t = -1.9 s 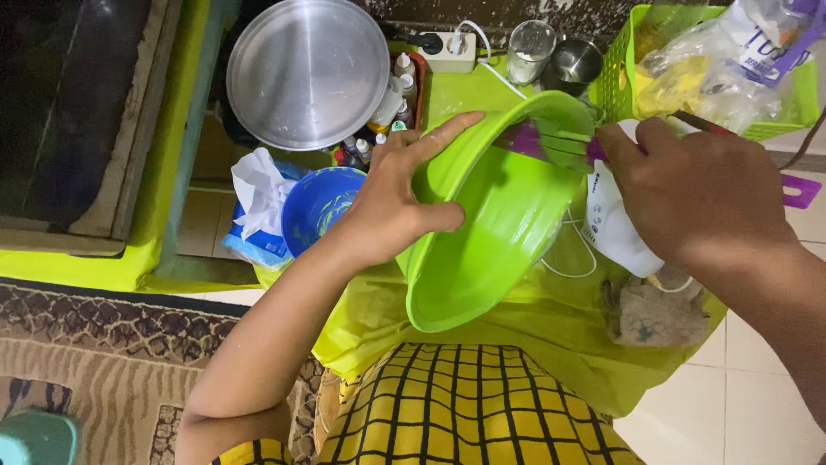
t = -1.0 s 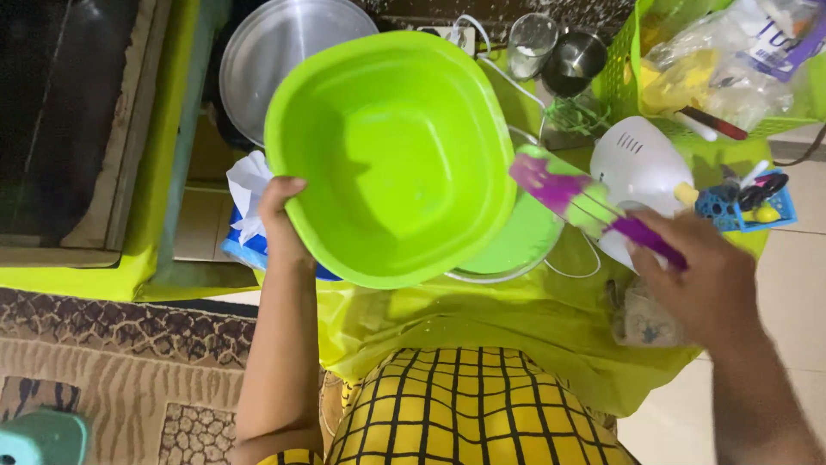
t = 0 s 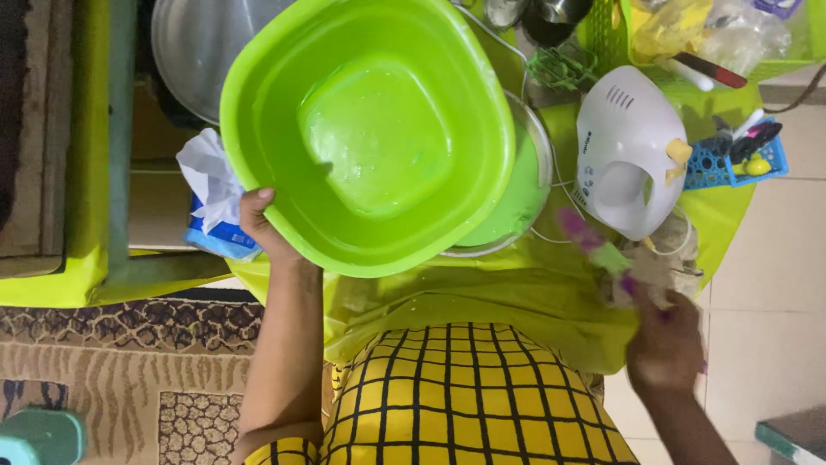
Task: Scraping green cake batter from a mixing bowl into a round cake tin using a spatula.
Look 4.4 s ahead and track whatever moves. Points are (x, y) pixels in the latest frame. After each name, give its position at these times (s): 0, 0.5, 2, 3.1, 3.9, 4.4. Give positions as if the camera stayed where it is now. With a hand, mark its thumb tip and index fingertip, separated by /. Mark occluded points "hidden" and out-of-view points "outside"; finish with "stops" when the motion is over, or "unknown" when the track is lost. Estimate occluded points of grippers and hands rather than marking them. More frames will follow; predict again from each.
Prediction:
lime green plastic mixing bowl: (368, 132) (448, 165) (438, 124) (493, 156) (496, 98) (349, 99)
purple spatula: (619, 269) (626, 184) (575, 211) (461, 222) (442, 174) (534, 196)
left hand: (267, 192)/(278, 160) (336, 203)/(361, 135) (342, 233)/(329, 193) (366, 255)/(349, 153) (392, 251)/(384, 191) (307, 213)/(281, 172)
right hand: (631, 286)/(666, 304) (671, 201)/(670, 166) (607, 244)/(598, 198) (485, 237)/(461, 208) (461, 198)/(445, 167) (547, 218)/(553, 176)

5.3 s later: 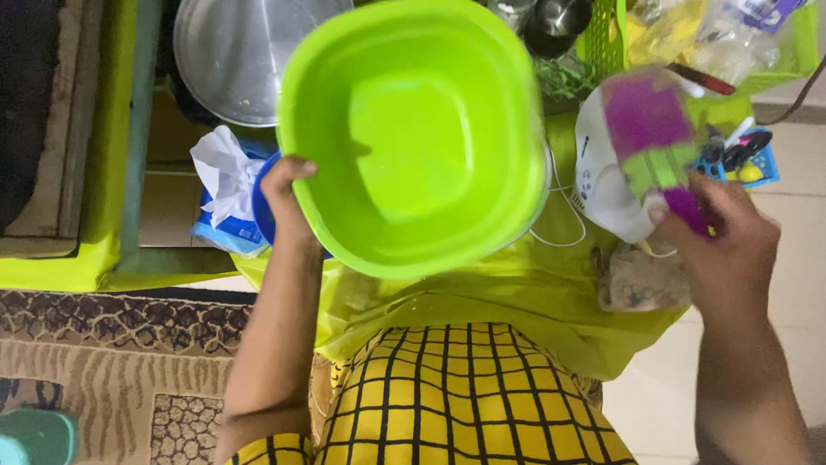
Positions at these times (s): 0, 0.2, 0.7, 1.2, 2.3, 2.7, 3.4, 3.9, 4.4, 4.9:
lime green plastic mixing bowl: (412, 137) (457, 173) (491, 138) (441, 118) (418, 107) (424, 119) (424, 110) (441, 110) (433, 109) (449, 116)
purple spatula: (669, 183) (700, 47) (756, 38) (613, 148) (520, 172) (499, 203) (551, 208) (554, 130) (542, 169) (528, 192)
left hand: (301, 170)/(316, 156) (339, 128)/(366, 127) (242, 47)/(347, 15) (342, 204)/(344, 131) (382, 206)/(309, 90) (397, 215)/(330, 104) (358, 217)/(318, 105) (361, 217)/(330, 111) (346, 227)/(304, 109) (345, 228)/(316, 113)
right hand: (656, 218)/(685, 181) (646, 96)/(658, 90) (657, 105)/(667, 76) (620, 190)/(641, 162) (523, 174)/(515, 162) (503, 205)/(500, 203) (550, 209)/(550, 206) (558, 144)/(554, 111) (545, 166)/(543, 166) (515, 191)/(522, 190)

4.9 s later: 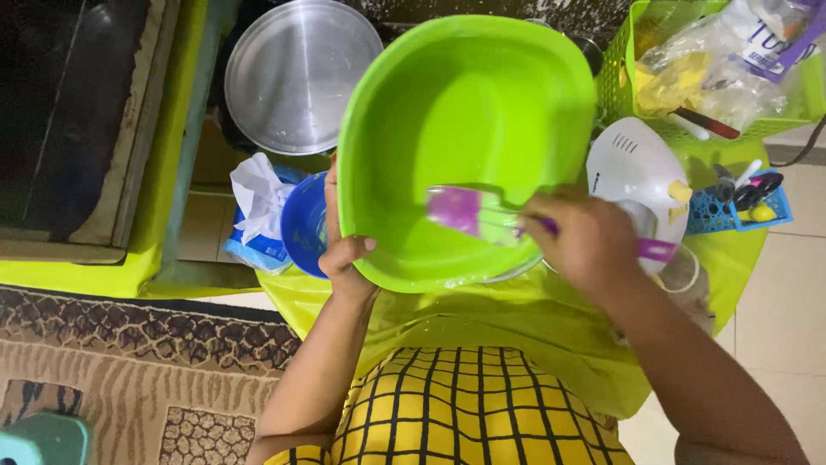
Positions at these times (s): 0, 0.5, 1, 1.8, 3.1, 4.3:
lime green plastic mixing bowl: (466, 154) (503, 177) (494, 181) (501, 194) (485, 172) (304, 55)
purple spatula: (539, 225) (522, 225) (554, 217) (533, 215) (495, 282) (562, 231)
left hand: (368, 252)/(346, 148) (384, 261)/(378, 186) (379, 254)/(379, 167) (381, 253)/(392, 218) (366, 224)/(369, 169) (261, 108)/(284, 97)
right hand: (527, 223)/(534, 222) (512, 209)/(521, 225) (543, 215)/(542, 213) (517, 207)/(515, 207) (511, 277)/(503, 273) (576, 283)/(591, 233)

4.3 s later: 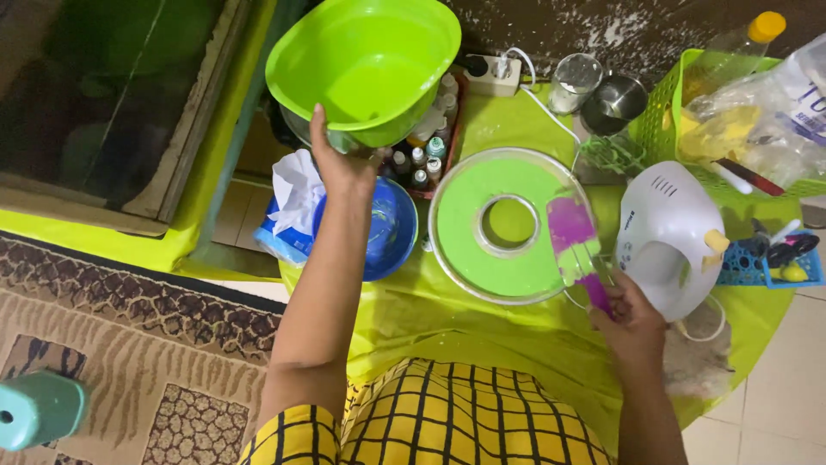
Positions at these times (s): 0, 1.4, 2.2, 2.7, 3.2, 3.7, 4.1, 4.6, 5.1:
lime green plastic mixing bowl: (364, 67) (365, 94) stops
purple spatula: (583, 265) (504, 245) (512, 264) (507, 267) (495, 290) (501, 280) (505, 288) stops
left hand: (318, 110)/(337, 103) (472, 277)/(468, 299) (470, 295)/(465, 317) (464, 295)/(458, 315) (465, 306)/(455, 320) (465, 303)/(458, 319) (471, 307)/(475, 323) (462, 309)/(456, 317) (461, 307)/(463, 320)
right hand: (592, 317)/(612, 270) (565, 304)/(550, 284) (567, 289)/(547, 260) (569, 290)/(555, 257) (560, 312)/(550, 260) (559, 305)/(548, 263) (530, 311)/(497, 276) (572, 294)/(568, 238) (574, 309)/(568, 259)

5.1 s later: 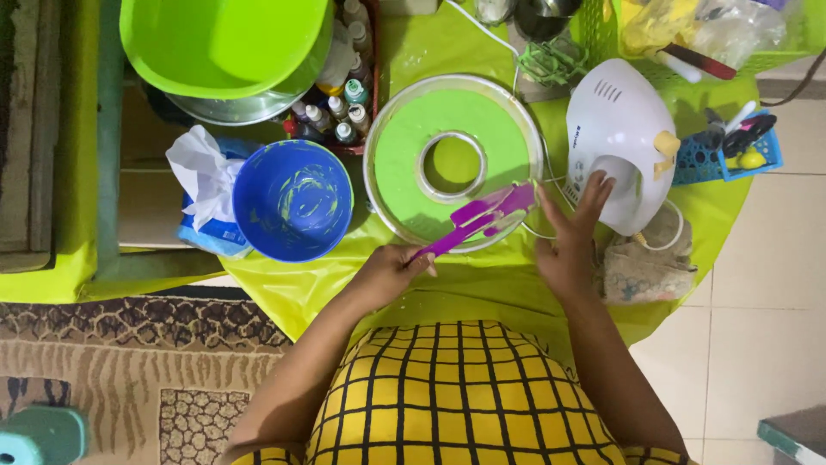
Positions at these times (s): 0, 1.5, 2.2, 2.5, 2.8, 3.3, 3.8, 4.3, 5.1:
purple spatula: (465, 230) (454, 239) (459, 221) (456, 224) (454, 228) (434, 218) (435, 222) (456, 239) (429, 227)
left hand: (424, 262)/(430, 273) (415, 269)/(413, 285) (429, 245)/(413, 232) (427, 249)/(418, 235) (423, 255)/(414, 238) (398, 253)/(388, 237) (405, 253)/(393, 238) (419, 260)/(422, 239) (395, 253)/(387, 240)
right hand: (549, 235)/(535, 183) (545, 219)/(534, 165) (513, 261)/(473, 242) (510, 251)/(463, 237) (512, 242)/(468, 232) (543, 238)/(528, 193) (554, 260)/(530, 227) (512, 248)/(478, 228) (534, 250)/(518, 208)

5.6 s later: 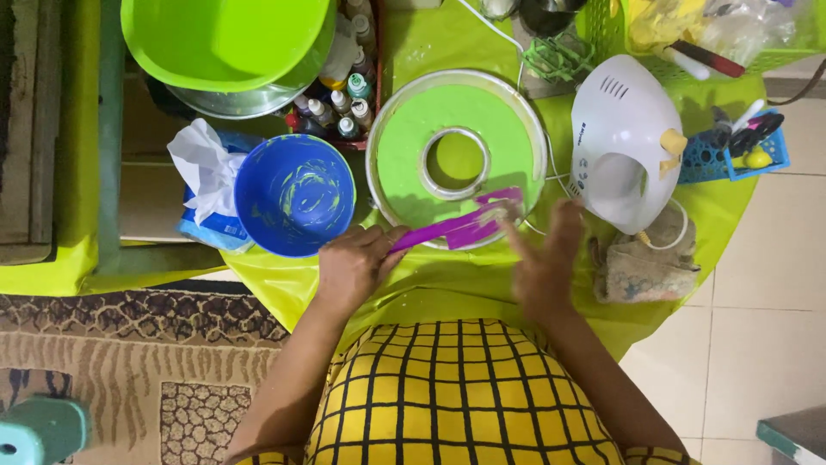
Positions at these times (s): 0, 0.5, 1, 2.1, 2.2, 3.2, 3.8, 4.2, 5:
purple spatula: (439, 230) (449, 240) (422, 205) (359, 174) (356, 177) (389, 188) (423, 204) (300, 208) (278, 226)
dirty beige cloth rag: (648, 266) (648, 266) (648, 266) (648, 266) (648, 266) (648, 266) (631, 258) (637, 250) (643, 255)
left hand: (404, 250)/(406, 231) (412, 259)/(415, 241) (378, 237)/(373, 222) (348, 226)/(339, 215) (346, 226)/(337, 215) (371, 235)/(373, 225) (384, 245)/(374, 224) (285, 248)/(264, 231) (382, 159)/(360, 120)
right hand: (530, 250)/(502, 215) (513, 240)/(475, 213) (523, 248)/(508, 202) (500, 215)/(513, 217) (494, 214)/(509, 213) (538, 257)/(572, 237) (622, 276)/(638, 260) (623, 264)/(630, 264) (533, 236)/(547, 210)

